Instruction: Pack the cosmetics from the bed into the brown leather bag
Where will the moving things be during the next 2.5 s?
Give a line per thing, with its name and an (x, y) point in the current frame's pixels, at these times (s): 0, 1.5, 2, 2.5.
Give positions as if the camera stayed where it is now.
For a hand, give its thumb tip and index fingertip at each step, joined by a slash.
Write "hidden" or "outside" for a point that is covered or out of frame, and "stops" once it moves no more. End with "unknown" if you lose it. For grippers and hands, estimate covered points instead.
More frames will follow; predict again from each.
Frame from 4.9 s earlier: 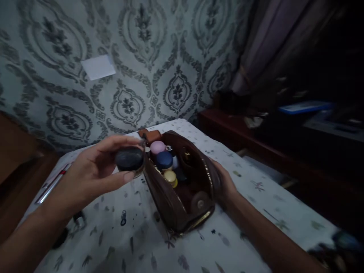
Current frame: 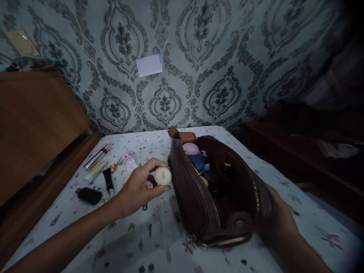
small bottle with round cream cap: (162, 177) (215, 169) (218, 174) (218, 171)
left hand: (168, 185)/(168, 172) (209, 175)/(212, 169) (212, 178)/(213, 167) (214, 178)/(212, 165)

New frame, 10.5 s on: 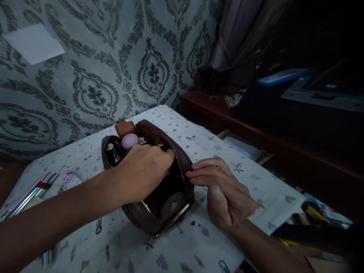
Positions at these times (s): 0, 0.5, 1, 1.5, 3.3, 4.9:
black tube with silver cap: (47, 257) (47, 257) (47, 257) (47, 257) (51, 234) hidden
left hand: (163, 166)/(162, 167) (159, 172)/(163, 172) (158, 174)/(160, 170) (152, 173)/(159, 177) (37, 231)/(33, 223) unknown

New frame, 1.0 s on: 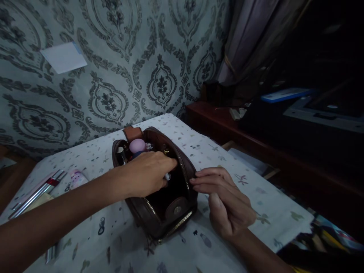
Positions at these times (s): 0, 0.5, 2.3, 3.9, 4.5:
black tube with silver cap: (51, 253) (51, 253) (54, 231) hidden (154, 133)
left hand: (163, 179)/(166, 175) (158, 177)/(164, 182) (44, 225)/(40, 217) unknown

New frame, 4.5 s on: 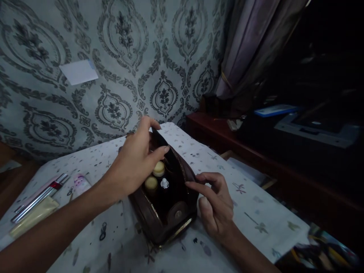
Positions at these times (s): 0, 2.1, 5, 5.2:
small gold bottle with pointed cap: hidden hidden (119, 141) (149, 135)
left hand: (167, 148)/(161, 131) (151, 176)/(158, 180) (124, 149)/(116, 145) (152, 139)/(148, 130)
right hand: (199, 195)/(185, 183) (202, 197)/(190, 188) (204, 167)/(191, 171) (208, 167)/(194, 170)

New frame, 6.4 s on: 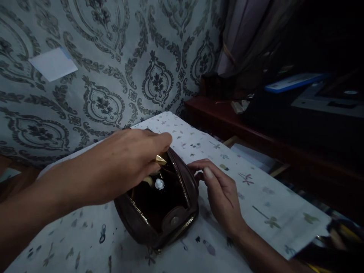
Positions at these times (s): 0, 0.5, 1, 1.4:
small gold bottle with pointed cap: (161, 160) (163, 167) hidden hidden
left hand: (155, 162)/(155, 161) (165, 171)/(163, 172) (161, 174)/(164, 180) (154, 162)/(160, 170)

